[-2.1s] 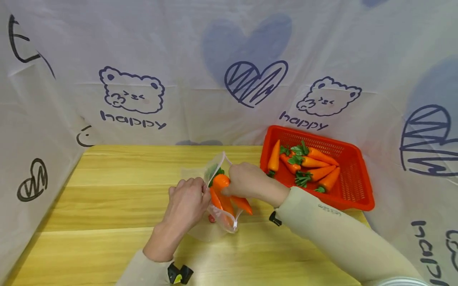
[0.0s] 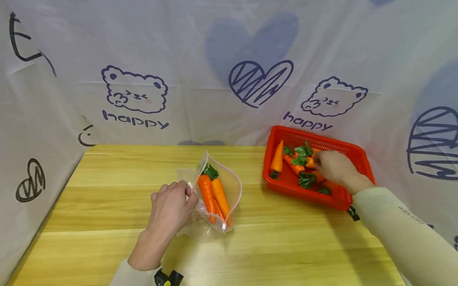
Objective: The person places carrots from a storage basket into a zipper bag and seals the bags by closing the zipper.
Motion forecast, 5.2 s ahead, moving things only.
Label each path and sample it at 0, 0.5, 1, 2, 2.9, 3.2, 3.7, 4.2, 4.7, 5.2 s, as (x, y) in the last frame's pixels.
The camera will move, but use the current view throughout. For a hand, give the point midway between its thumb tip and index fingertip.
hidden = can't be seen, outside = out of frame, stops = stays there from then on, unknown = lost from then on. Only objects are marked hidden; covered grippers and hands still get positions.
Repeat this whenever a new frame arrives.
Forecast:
orange toy carrot with leafy top: (316, 153) (316, 153) (316, 153) (316, 155) (308, 160) (308, 165) (316, 160) (313, 159) (299, 161) (285, 164)
right hand: (310, 164) (327, 178) (319, 172) (315, 158) (306, 168) (304, 169) (309, 164) (307, 163) (295, 163) (282, 166)

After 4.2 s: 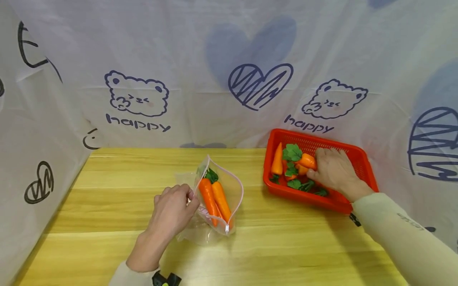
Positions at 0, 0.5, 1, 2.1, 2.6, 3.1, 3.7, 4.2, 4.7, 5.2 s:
clear zipper bag: (215, 200) (214, 200) (214, 200) (221, 207) (218, 211) (219, 207) (215, 207) stops
orange toy carrot with leafy top: (309, 162) (296, 162) (281, 165) (224, 195) (221, 206) (220, 200) (222, 194) stops
left hand: (194, 198) (190, 197) (187, 195) (206, 193) (204, 191) (201, 190) (188, 201) stops
right hand: (308, 165) (296, 166) (282, 169) (223, 190) (226, 191) (244, 193) (239, 185) (242, 182) (297, 149) (304, 162)

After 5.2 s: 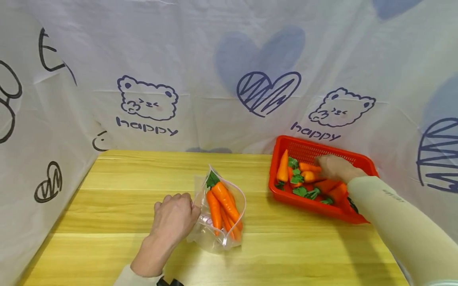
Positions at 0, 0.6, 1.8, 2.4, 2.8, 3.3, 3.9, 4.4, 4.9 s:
clear zipper bag: (220, 212) (220, 212) (220, 214) (222, 213) (223, 213) (228, 212) (230, 216) (230, 216) (225, 208)
orange toy carrot with broad leaves: (215, 209) (214, 209) (215, 210) (217, 210) (217, 211) (219, 210) (225, 212) hidden hidden
yellow-orange toy carrot: (311, 176) (309, 178) (307, 172) (307, 174) (302, 179) (283, 184) (238, 202) (221, 196) (215, 194)
left hand: (192, 207) (192, 208) (195, 208) (197, 208) (198, 207) (201, 206) (212, 203) (214, 201) (203, 189)
right hand: (310, 169) (306, 175) (306, 175) (306, 178) (303, 181) (287, 186) (240, 200) (225, 194) (255, 194)

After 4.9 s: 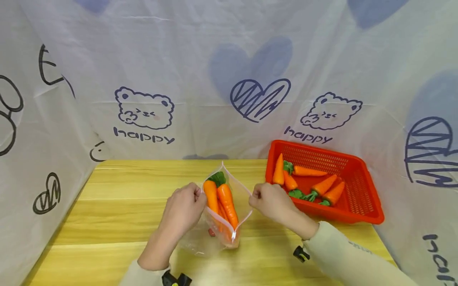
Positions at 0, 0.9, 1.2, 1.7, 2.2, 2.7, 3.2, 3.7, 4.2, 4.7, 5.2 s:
clear zipper bag: (222, 211) (239, 197) (214, 207) (229, 206) (232, 203) (236, 203) stops
orange toy carrot with leafy top: (227, 203) (245, 189) (241, 196) (234, 207) (244, 209) (247, 209) stops
yellow-orange toy carrot: (212, 197) (228, 185) (225, 190) (220, 197) (231, 195) (236, 195) stops
orange toy carrot with spiky stalks: (324, 185) (324, 185) (324, 185) (324, 185) (324, 185) (324, 185) (324, 185) (324, 185) (324, 185) (314, 182) (318, 179)
left hand: (200, 193) (206, 182) (202, 174) (195, 187) (195, 188) (199, 187) (202, 187) (203, 189) (202, 191) stops
right hand: (252, 196) (252, 179) unknown

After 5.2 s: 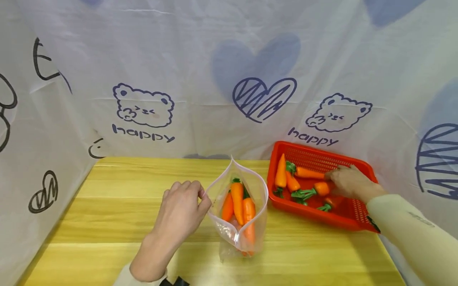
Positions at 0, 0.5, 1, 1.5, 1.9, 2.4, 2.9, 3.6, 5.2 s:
clear zipper bag: (239, 209) (240, 210) (241, 211) (241, 211) (240, 211) (241, 211) (244, 212) (248, 214) (228, 211)
yellow-orange toy carrot: (238, 201) (238, 202) (239, 203) (239, 203) (239, 203) (240, 203) (240, 204) (243, 207) (217, 199)
orange toy carrot with spiky stalks: (324, 189) (327, 192) (321, 194) (321, 193) (324, 186) (322, 189) (322, 195) (277, 224) (227, 216)
left hand: (202, 197) (204, 199) (204, 201) (205, 202) (205, 201) (206, 200) (208, 200) (221, 200) (207, 190)
right hand: (321, 186) (320, 195) (316, 196) (316, 194) (318, 186) (314, 185) (309, 187) (277, 206) unknown

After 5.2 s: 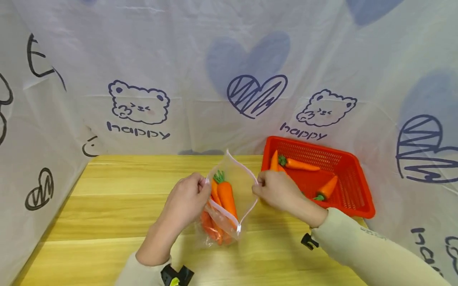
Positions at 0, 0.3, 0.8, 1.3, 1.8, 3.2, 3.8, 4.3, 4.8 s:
clear zipper bag: (225, 202) (229, 192) (225, 200) (226, 199) stops
orange toy carrot with spiky stalks: (227, 199) (229, 187) (225, 197) stops
orange toy carrot with spiky stalks: (328, 188) (328, 188) (328, 188) (328, 188) (328, 188) (314, 172) (313, 181) (311, 182) (309, 180)
left hand: (205, 183) (194, 174) (186, 185) (185, 186) (189, 186) (190, 188) stops

